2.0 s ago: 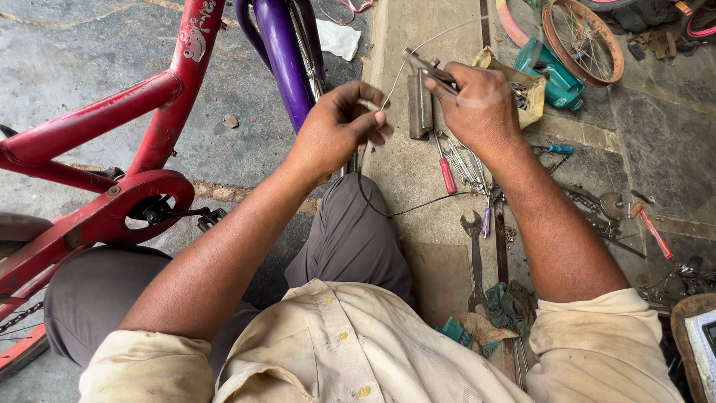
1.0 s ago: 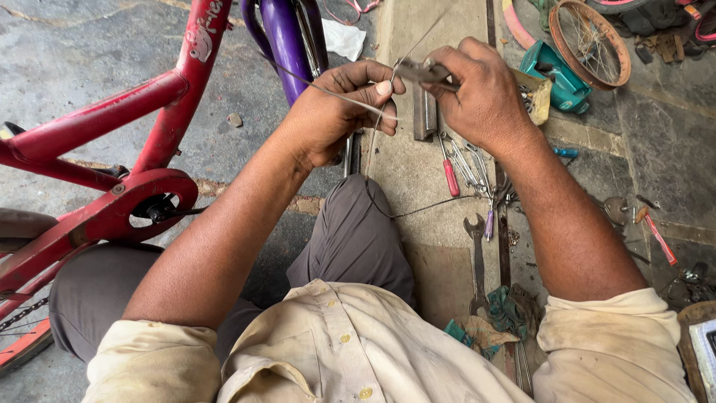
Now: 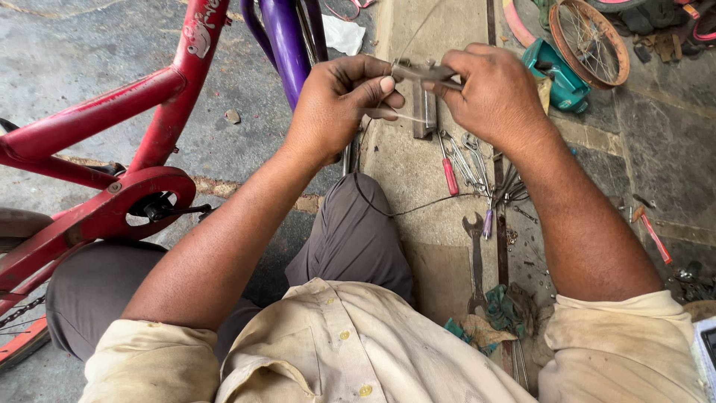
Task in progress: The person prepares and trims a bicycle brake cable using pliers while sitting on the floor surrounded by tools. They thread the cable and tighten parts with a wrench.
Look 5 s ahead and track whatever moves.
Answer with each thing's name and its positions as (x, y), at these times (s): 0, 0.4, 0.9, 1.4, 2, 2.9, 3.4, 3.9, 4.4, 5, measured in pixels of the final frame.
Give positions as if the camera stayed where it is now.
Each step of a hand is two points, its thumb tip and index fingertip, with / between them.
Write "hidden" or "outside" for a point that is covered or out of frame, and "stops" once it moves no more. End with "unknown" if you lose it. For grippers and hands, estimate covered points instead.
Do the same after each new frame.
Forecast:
metal pliers: (427, 74) (433, 63) (426, 82) (417, 84) (418, 80) (408, 72) (405, 54) (407, 59) (407, 74) (419, 38)
thin brake cable with black sheath: (392, 78) (390, 93) (388, 92) (388, 93) (384, 88) (370, 83) (371, 65) (372, 59) (376, 46) (379, 46)
left hand: (389, 81)/(396, 73) (391, 94)/(394, 77) (388, 95)/(395, 90) (386, 96)/(394, 91) (382, 94)/(389, 89) (366, 89)/(373, 67) (367, 68)/(370, 53) (372, 61)/(371, 62) (376, 44)/(374, 35) (383, 47)/(382, 40)
right hand: (424, 88)/(448, 83) (427, 72)/(453, 79) (423, 93)/(432, 75) (411, 98)/(411, 71) (423, 84)/(435, 81) (402, 83)/(424, 81) (402, 68)/(425, 68) (412, 76)/(427, 64) (421, 82)/(433, 74) (422, 57)/(437, 34)

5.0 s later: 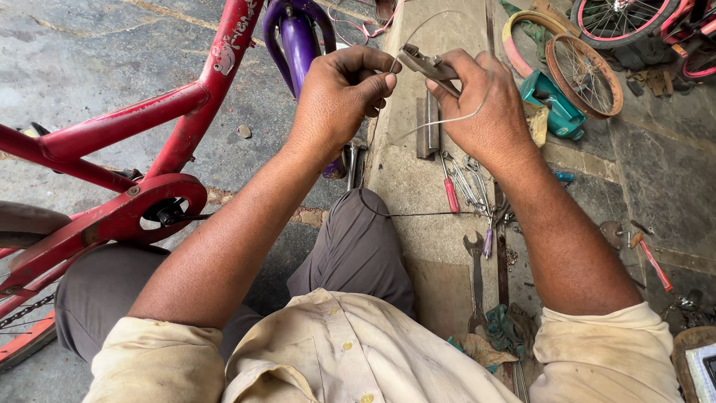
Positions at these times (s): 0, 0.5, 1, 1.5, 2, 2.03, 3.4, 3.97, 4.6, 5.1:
metal pliers: (427, 68) (427, 83) (429, 68) (421, 78) (423, 69) (423, 68) (423, 69) (427, 69) (421, 75) (418, 69)
right hand: (430, 85)/(444, 65) (421, 97)/(440, 102) (429, 84)/(446, 84) (418, 95)/(439, 99) (422, 86)/(442, 90) (422, 86)/(443, 90) (418, 89)/(438, 96) (428, 85)/(445, 80) (415, 93)/(434, 93) (416, 85)/(436, 89)

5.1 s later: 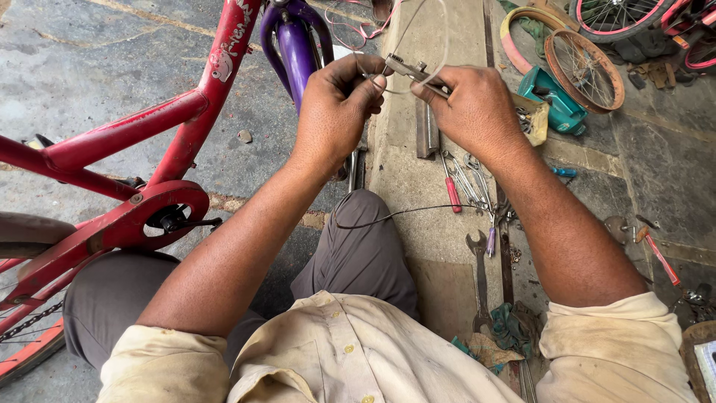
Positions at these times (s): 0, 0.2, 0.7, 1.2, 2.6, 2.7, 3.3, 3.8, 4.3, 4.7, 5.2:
metal pliers: (416, 74) (425, 72) (421, 81) (416, 81) (409, 80) (408, 79) (430, 63) (414, 72) (392, 84) (409, 53) (408, 55)
thin brake cable with black sheath: (380, 76) (380, 81) (380, 81) (382, 80) (373, 84) (370, 83) (367, 96) (361, 89) (373, 42) (367, 50) (370, 53)
left hand: (384, 79)/(386, 70) (383, 77)/(386, 63) (382, 85)/(385, 69) (385, 79)/(384, 76) (375, 88)/(377, 76) (373, 87)/(375, 75) (368, 98)/(377, 93) (361, 93)/(375, 77) (372, 44)/(372, 36) (369, 53)/(370, 48) (373, 57)/(374, 53)
right hand: (414, 89)/(435, 93) (417, 84)/(438, 89) (413, 91)/(433, 93) (409, 97)/(432, 103) (404, 95)/(421, 92) (403, 94)/(422, 93) (418, 78)/(437, 88) (405, 86)/(421, 88) (394, 99)/(420, 97) (409, 73)/(423, 67) (407, 72)/(421, 68)

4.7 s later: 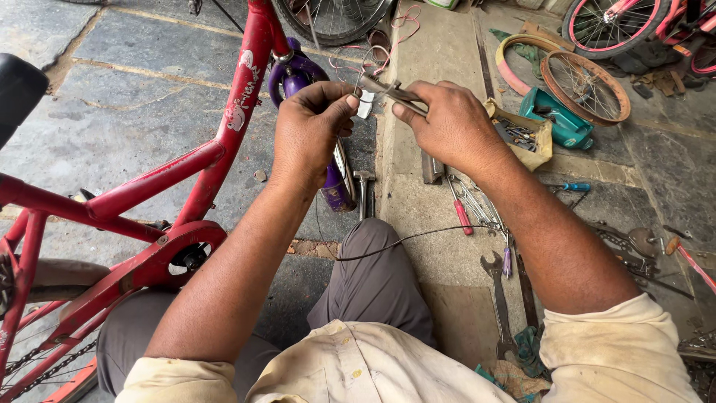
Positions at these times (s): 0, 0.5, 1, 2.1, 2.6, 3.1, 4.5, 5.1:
right hand: (395, 112)/(408, 105) (393, 111)/(407, 106) (390, 119)/(413, 123) (390, 116)/(410, 120) (395, 106)/(414, 106) (389, 110)/(411, 116) (391, 108)/(417, 114) (387, 119)/(412, 123)

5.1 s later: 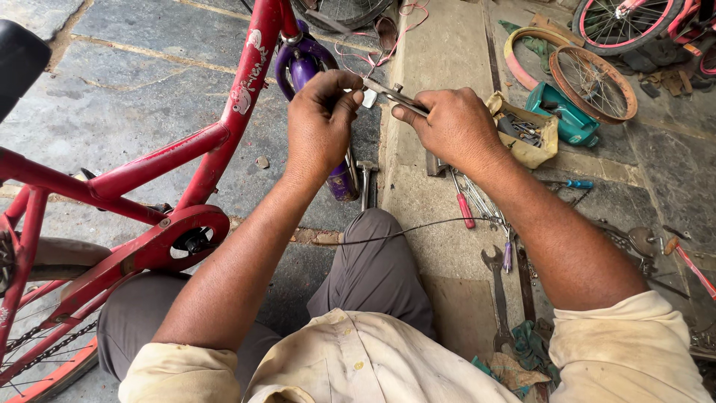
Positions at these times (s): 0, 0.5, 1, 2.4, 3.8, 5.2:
left hand: (357, 95)/(357, 87) (361, 96)/(367, 85) (359, 94)/(358, 89) (355, 100)/(361, 99) (366, 96)/(366, 90) (370, 99)/(368, 98)
right hand: (392, 113)/(418, 119) (397, 103)/(424, 106) (389, 113)/(414, 120) (386, 113)/(409, 115) (400, 107)/(426, 104) (397, 114)/(427, 120)

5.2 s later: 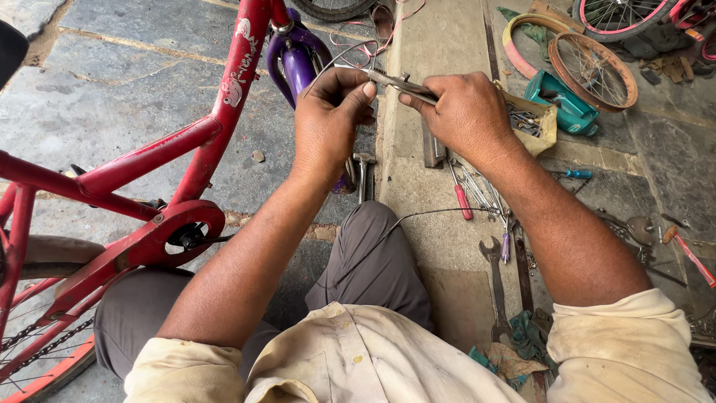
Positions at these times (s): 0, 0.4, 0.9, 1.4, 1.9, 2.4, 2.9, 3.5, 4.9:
metal pliers: (403, 85) (404, 81) (404, 81) (408, 79) (408, 87) (405, 86) (401, 85) (370, 75) (351, 64)
thin brake cable with black sheath: (370, 83) (369, 89) (369, 92) (373, 88) (374, 86) (370, 87) (365, 82) (337, 74) (321, 58)
left hand: (373, 86)/(370, 85) (372, 94)/(372, 80) (372, 99)/(367, 82) (375, 96)/(373, 82) (374, 89)/(371, 83) (372, 89)/(372, 85) (367, 84)/(365, 84) (329, 72)/(337, 78) (322, 60)/(325, 58)
right hand: (400, 102)/(432, 108) (407, 96)/(433, 96) (423, 98)/(437, 81) (417, 94)/(440, 90) (404, 103)/(430, 108) (405, 102)/(430, 96) (399, 103)/(425, 103) (354, 87)/(376, 85) (336, 69)/(360, 82)

